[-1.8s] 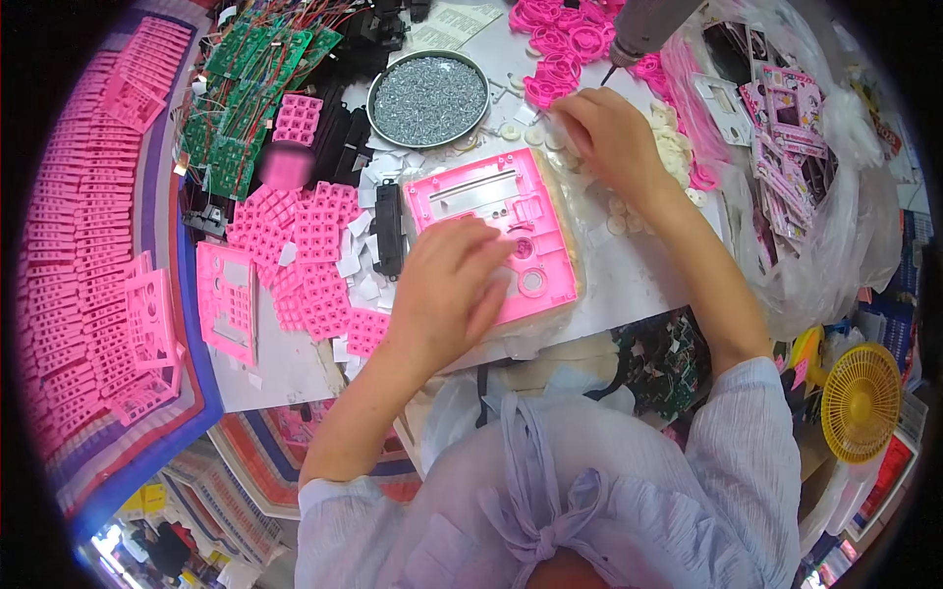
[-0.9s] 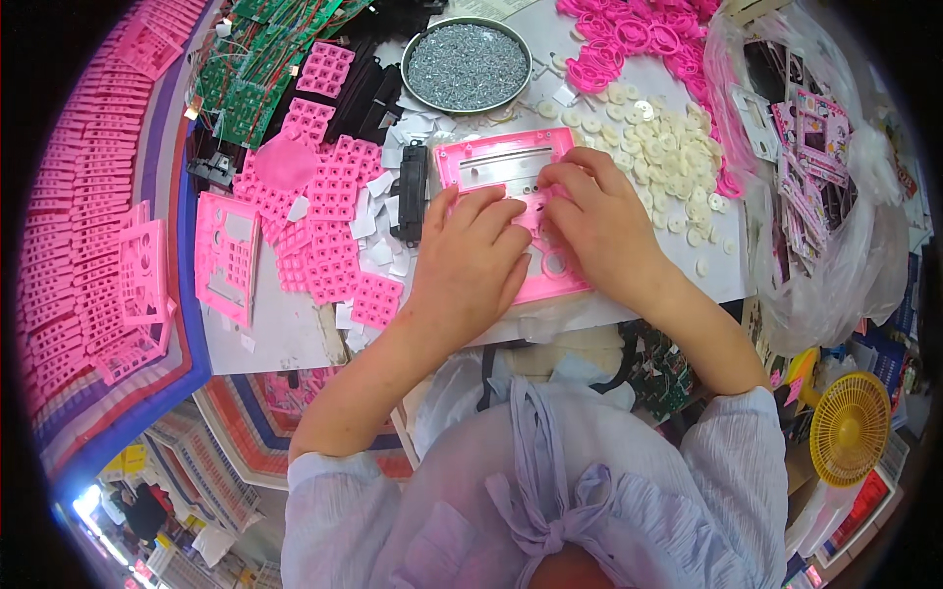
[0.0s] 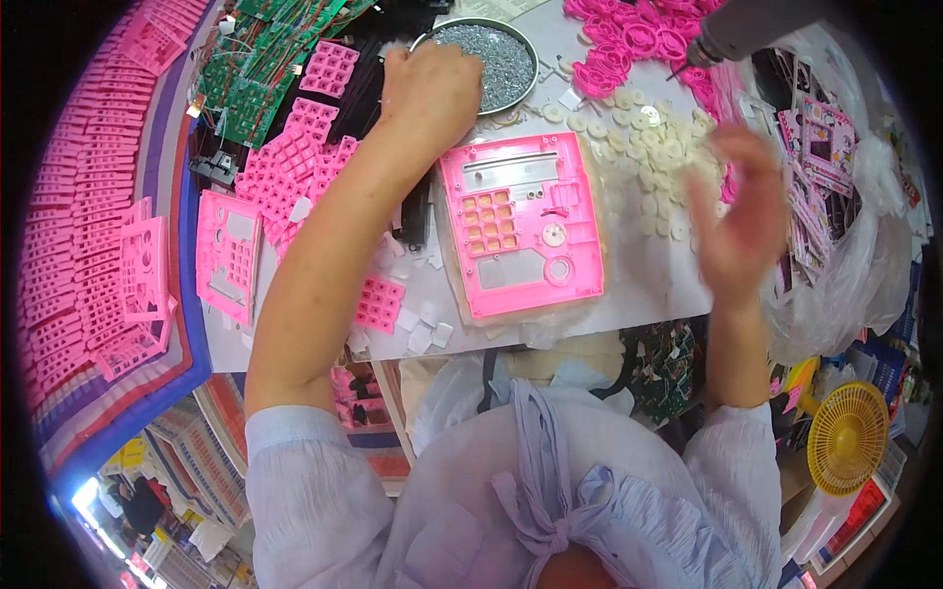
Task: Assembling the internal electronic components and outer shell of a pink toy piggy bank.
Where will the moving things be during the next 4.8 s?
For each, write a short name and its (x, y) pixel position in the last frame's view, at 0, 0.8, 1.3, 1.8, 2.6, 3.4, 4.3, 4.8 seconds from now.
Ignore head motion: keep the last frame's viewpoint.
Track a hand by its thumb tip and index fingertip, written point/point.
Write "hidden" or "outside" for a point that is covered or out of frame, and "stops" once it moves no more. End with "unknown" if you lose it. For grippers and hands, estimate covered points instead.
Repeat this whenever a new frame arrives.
grey electric screwdriver: (754, 22) (713, 46) (828, 160) (818, 272) (710, 228) (765, 14) stops
pink button keypad: (339, 186) (339, 186) (339, 186) (339, 186) (339, 186) (332, 184) (502, 232) (491, 225)
left hand: (469, 88)/(463, 82) (483, 77)/(472, 70) (555, 194)/(539, 194) (558, 272)/(562, 264) (551, 273)/(547, 253) (314, 200)/(311, 185) (417, 249)/(430, 245) (375, 226)/(379, 224)
right hand: (676, 176)/(708, 147) (612, 55)/(600, 23) (730, 177)/(685, 96) (710, 308)/(677, 207) (558, 233)/(582, 207) (702, 96)/(757, 51) (504, 217)/(507, 200) (501, 279)/(490, 188)

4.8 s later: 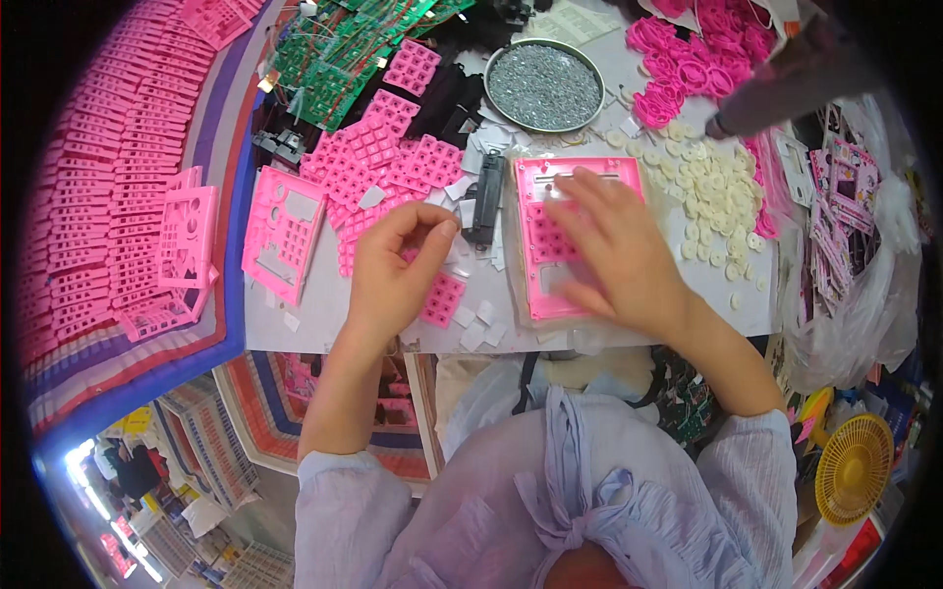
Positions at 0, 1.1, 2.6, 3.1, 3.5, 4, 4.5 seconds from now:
brown-backed circuit board with wires: hidden outside (466, 210) (452, 195) (463, 209) (537, 351) (576, 273)
left hand: (445, 224)/(448, 223) outside (473, 241)/(493, 216) (447, 224)/(472, 151) (470, 255)/(481, 195) (542, 375)/(548, 359) (556, 377)/(574, 329)
right hand: (556, 286)/(555, 201) (550, 332)/(536, 235) (650, 152)/(603, 153) (615, 211)/(585, 169) (617, 278)/(639, 199) (664, 367)/(651, 339) (595, 254)/(576, 239)

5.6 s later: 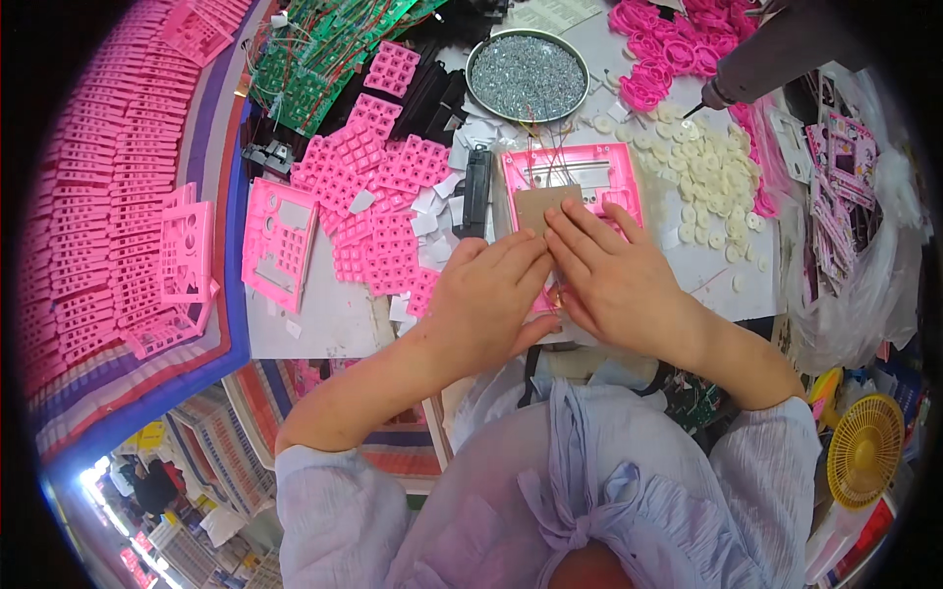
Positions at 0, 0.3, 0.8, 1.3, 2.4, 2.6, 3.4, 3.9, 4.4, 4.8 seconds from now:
grey electric screwdriver: (781, 52) (781, 52) (781, 52) (781, 52) (763, 170) (743, 164) (707, 145) (785, 194) (734, 207) (709, 245)
left hand: (548, 315)/(549, 258) (507, 95)/(493, 87) (504, 52)/(482, 54) (541, 244)/(545, 234) (552, 255)/(553, 248) (552, 257)/(552, 254) (550, 254)/(542, 254) (560, 245)/(559, 239) (502, 85)/(506, 84) (523, 118)/(514, 122)
right hand: (564, 291)/(556, 234) (558, 288)/(552, 234) (563, 287)/(551, 233) (578, 293)/(563, 246) (603, 206)/(599, 151) (593, 206)/(594, 158) (562, 181)/(574, 147) (639, 229)/(636, 139) (567, 240)/(583, 194) (551, 260)/(555, 237)

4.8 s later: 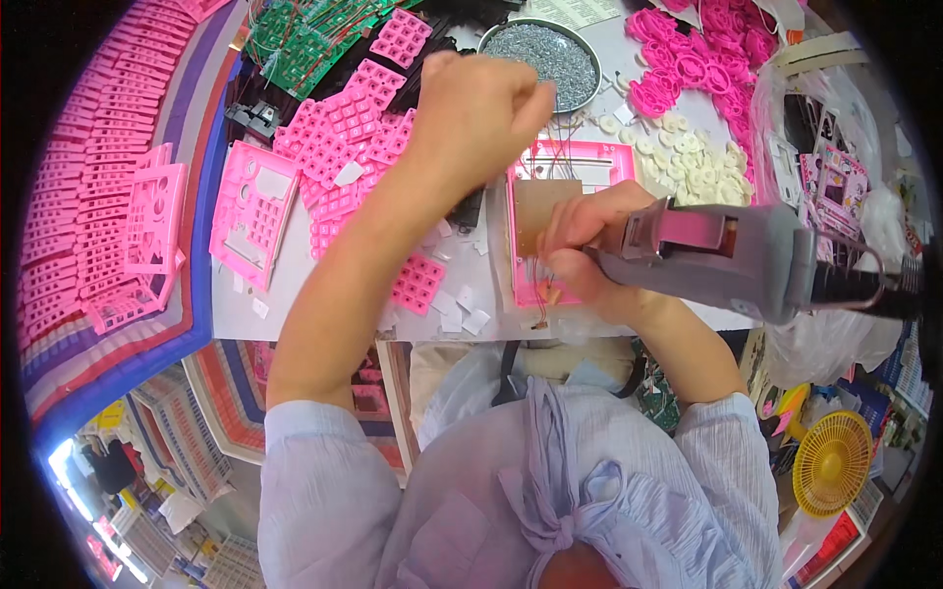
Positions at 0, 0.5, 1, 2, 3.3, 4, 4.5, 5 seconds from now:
grey electric screwdriver: (707, 258) (763, 216) (690, 122) (658, 64) stops
left hand: (536, 107)/(525, 110) (538, 258)/(535, 252) (494, 247)/(479, 228) (475, 250)/(466, 224) (540, 269)/(539, 255) (533, 265)/(534, 255) (536, 264)/(533, 259) (549, 261)/(551, 253)
right hand: (551, 255)/(560, 231) (605, 251)/(619, 179) (521, 165)/(535, 134) (556, 289)/(541, 278) (564, 256)/(562, 248) (563, 256)/(561, 248) (569, 252)/(567, 230) (569, 265)/(569, 239)

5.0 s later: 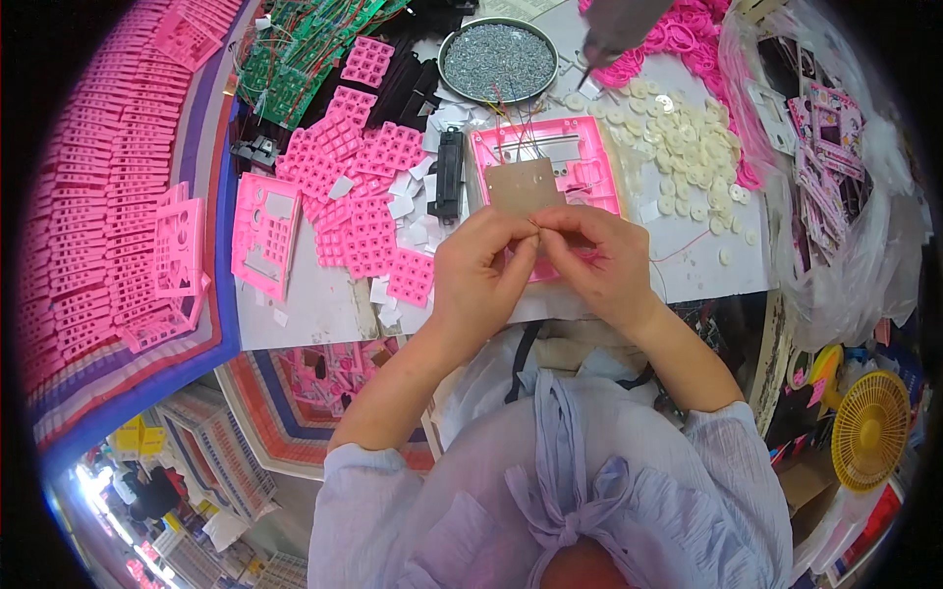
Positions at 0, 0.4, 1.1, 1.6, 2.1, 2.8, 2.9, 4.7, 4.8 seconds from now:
left hand: (528, 240)/(529, 232) (517, 224)/(523, 219) (505, 232)/(508, 221) (511, 239)/(517, 221) (464, 194)/(455, 173) (466, 242)/(484, 219) (466, 240)/(484, 217) (566, 309)/(586, 276) (566, 303)/(590, 268)
right hand: (548, 241)/(543, 216) (538, 256)/(537, 241) (541, 260)/(537, 249) (545, 265)/(541, 255) (569, 280)/(540, 259) (553, 279)/(530, 244) (553, 280)/(528, 245) (603, 277)/(612, 268) (601, 279)/(603, 266)

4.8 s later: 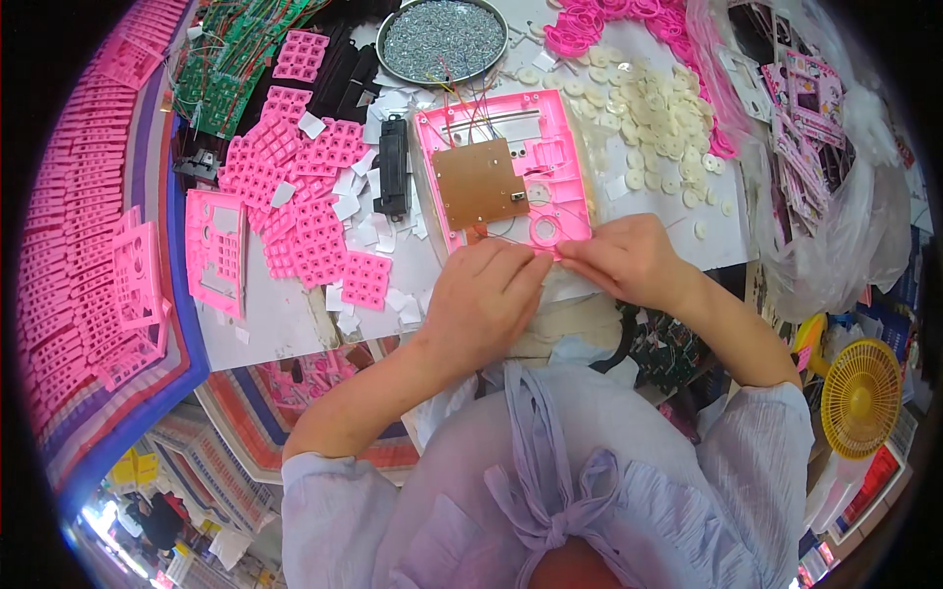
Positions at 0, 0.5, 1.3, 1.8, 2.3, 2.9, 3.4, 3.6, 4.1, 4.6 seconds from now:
left hand: (532, 292)/(553, 255) (526, 294)/(569, 248) (449, 139)/(433, 122) (451, 120)/(427, 89) (428, 160)/(430, 151) (433, 126)/(413, 124) (420, 129)/(403, 126) (428, 129)/(416, 123) (474, 135)/(473, 126) (488, 139)/(486, 136)
right hand: (567, 264)/(569, 250) (589, 278)/(572, 238) (478, 129)/(496, 121) (491, 157)/(490, 143) (489, 99)/(463, 90) (514, 159)/(489, 143) (511, 162)/(487, 146) (509, 163)/(484, 146) (517, 163)/(506, 147) (534, 187)/(538, 179)

